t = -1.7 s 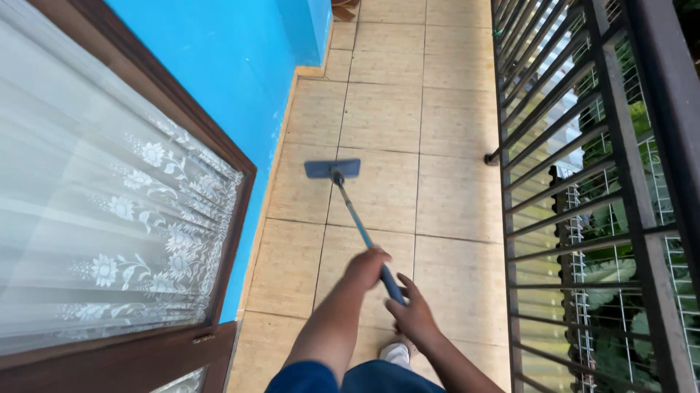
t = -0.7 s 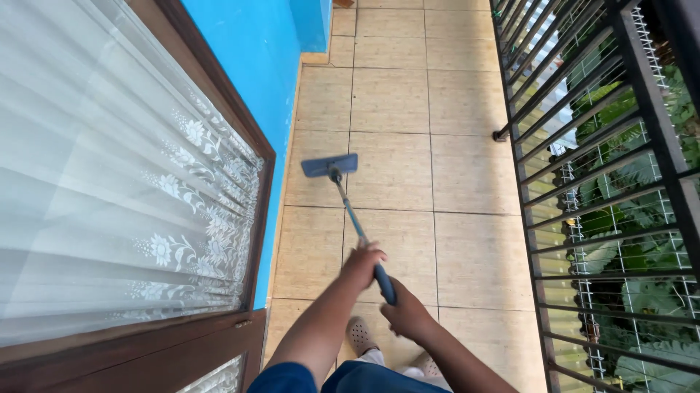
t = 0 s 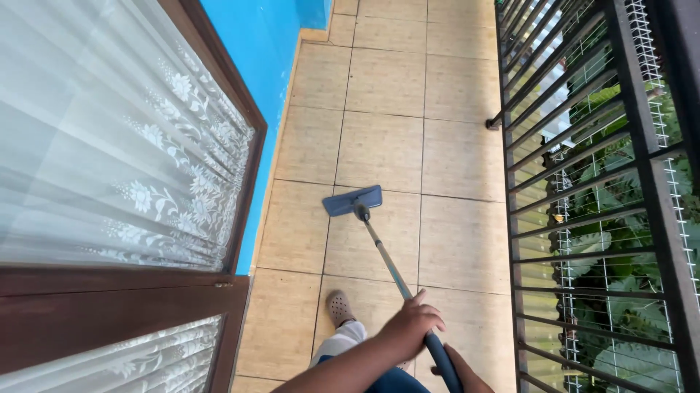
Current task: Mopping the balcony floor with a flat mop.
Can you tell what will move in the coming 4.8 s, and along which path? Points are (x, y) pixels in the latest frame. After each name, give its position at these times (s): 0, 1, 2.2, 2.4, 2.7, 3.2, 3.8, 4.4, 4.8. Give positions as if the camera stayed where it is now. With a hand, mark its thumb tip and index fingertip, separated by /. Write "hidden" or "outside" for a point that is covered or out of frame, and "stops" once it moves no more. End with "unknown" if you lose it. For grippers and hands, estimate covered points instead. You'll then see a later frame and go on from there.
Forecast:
blue flat mop with long handle: (378, 243) (394, 256) (385, 228) (385, 224) (384, 240) (371, 200) (403, 239) (416, 220) (444, 250)
left hand: (428, 329)/(443, 330) (450, 333)/(459, 333) (421, 290)/(434, 287) (410, 272)/(432, 265) (420, 318)/(427, 317) (394, 276)/(401, 260) (443, 331)/(451, 319) (431, 293)/(447, 277) (462, 345)/(487, 342)
right hand: outside/(446, 345) outside/(461, 348) (427, 363)/(416, 311) (427, 336)/(411, 287) (427, 392)/(409, 340) (395, 328)/(396, 280) unknown

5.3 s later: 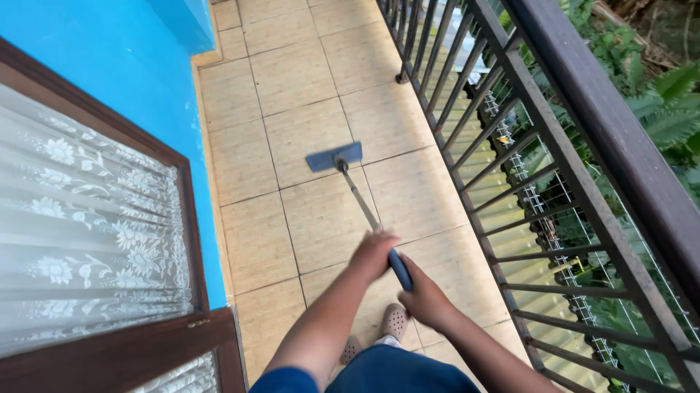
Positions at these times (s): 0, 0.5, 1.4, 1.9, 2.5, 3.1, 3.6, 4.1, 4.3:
blue flat mop with long handle: (353, 189) (357, 219) (364, 244) (367, 197) (424, 248) (442, 212) (457, 216) (418, 256) (402, 242)
left hand: (399, 257)/(401, 244) (399, 298)/(413, 296) (405, 338)/(419, 339) (396, 256)/(412, 251) (451, 345)/(476, 352) (451, 282)/(473, 273) (478, 296)/(480, 301) (461, 330)/(464, 334) (436, 312)/(441, 315)
right hand: (403, 298)/(399, 258) (413, 357)/(409, 306) (415, 379)/(414, 344) (405, 308)/(406, 267) outside/(465, 363) (466, 339)/(471, 290) (484, 354)/(487, 310) outside/(492, 347) (480, 380)/(464, 326)

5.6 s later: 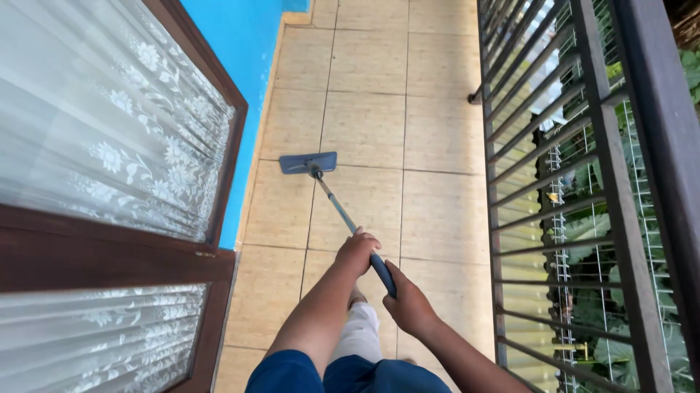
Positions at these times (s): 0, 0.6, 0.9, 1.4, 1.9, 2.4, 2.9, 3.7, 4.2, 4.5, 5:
blue flat mop with long handle: (331, 198) (339, 202) (306, 151) (346, 189) (348, 187) (350, 178) (418, 235) (482, 227) (510, 242) (502, 306) (459, 364)
left hand: (365, 252)/(380, 249) (394, 272)/(413, 271) (338, 210)/(347, 203) (410, 253)/(423, 246) (403, 257)/(415, 255) (387, 242)/(399, 241) (457, 336)/(460, 338) (476, 327)/(479, 336) (461, 316)/(462, 325) (435, 385)/(429, 385) (370, 385)/(362, 391)
right hand: (393, 298)/(388, 261) (427, 325)/(415, 284) (344, 242)/(343, 210) (428, 302)/(432, 268) (423, 310)/(410, 265) (406, 288)/(405, 252) outside/(468, 353) (455, 373)/(482, 345) (439, 328)/(468, 318) (393, 392)/outside (333, 373)/outside

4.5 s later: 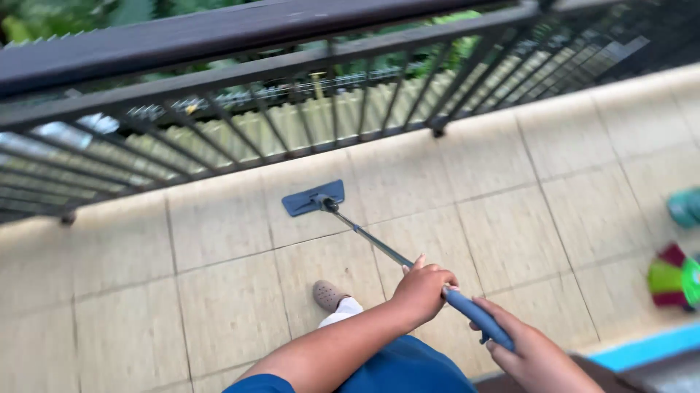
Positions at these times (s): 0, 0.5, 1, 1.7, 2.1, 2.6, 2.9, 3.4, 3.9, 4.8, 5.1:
blue flat mop with long handle: (357, 228) (426, 265) (495, 327) (363, 331) (436, 228) (489, 178) (480, 175) (488, 235) (418, 253) (318, 307) (359, 299)
left hand: (455, 287)/(455, 291) (472, 348)/(481, 355) outside outside (467, 311)/(466, 313) (528, 244)/(525, 248) (525, 234)/(524, 237) (551, 274)/(547, 273) (477, 274)/(467, 267) (383, 309)/(383, 291) (452, 304)/(452, 297)
right hand: (493, 346)/(474, 298) outside/(500, 371) outside outside (510, 373)/(507, 337) (595, 291)/(577, 259) (594, 276)/(573, 248) (641, 309)/(612, 282) (544, 319)/(515, 296) (450, 351)/(415, 327) (509, 332)/(466, 311)

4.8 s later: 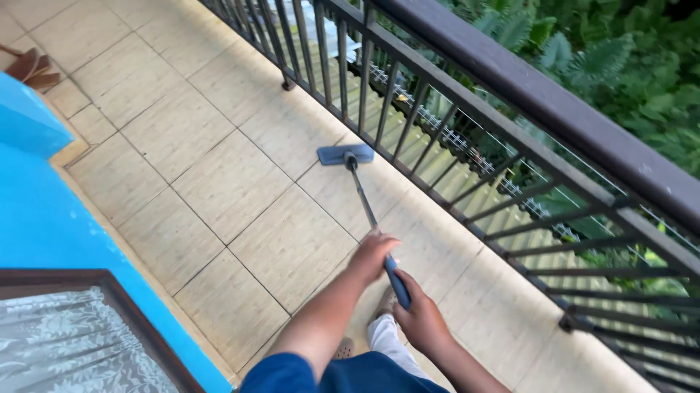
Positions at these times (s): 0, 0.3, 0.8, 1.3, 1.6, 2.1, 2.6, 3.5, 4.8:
blue flat mop with long handle: (360, 191) (385, 214) (360, 157) (353, 165) (316, 133) (311, 171) (291, 133) (281, 149) (311, 219)
left hand: (388, 252)/(402, 243) (434, 296)/(440, 292) (393, 231)/(399, 209) (403, 240)/(410, 240) (340, 195)/(350, 186) (389, 233)/(380, 234) (343, 182)/(349, 182) (345, 186)/(349, 178) (407, 233)/(405, 231)
right hand: (396, 307)/(395, 271) (450, 358)/(438, 310) (409, 258)/(406, 227) (423, 285)/(417, 249) (348, 222)/(348, 196) (407, 273)/(390, 247) (363, 202)/(354, 181) (383, 188)/(355, 171) (461, 252)/(426, 229)

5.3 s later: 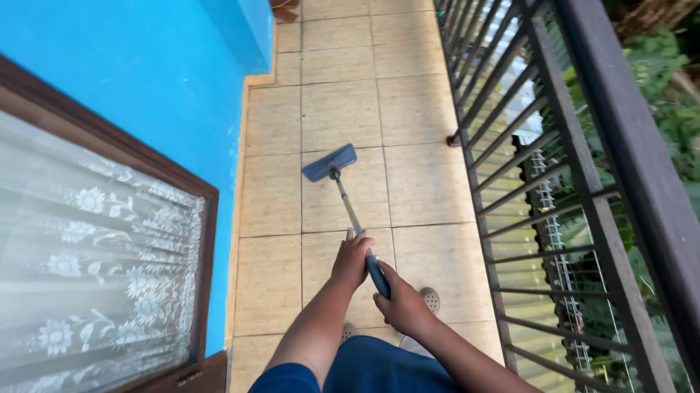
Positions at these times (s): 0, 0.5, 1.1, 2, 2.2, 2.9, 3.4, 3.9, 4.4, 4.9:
blue flat mop with long handle: (345, 196) (398, 237) (399, 245) (417, 256) (433, 310) (400, 274) (381, 348) (316, 313) (329, 351) (341, 356)
left hand: (370, 254)/(374, 243) (444, 312)/(445, 320) (433, 323)/(437, 323) (434, 326)/(445, 316) outside (421, 347)/(428, 343) outside (352, 367)/(365, 358) outside outside
right hand: (379, 296)/(377, 261) (452, 389)/(452, 334) outside/(441, 338) outside/(449, 354) outside outside/(437, 376) outside outside outside outside

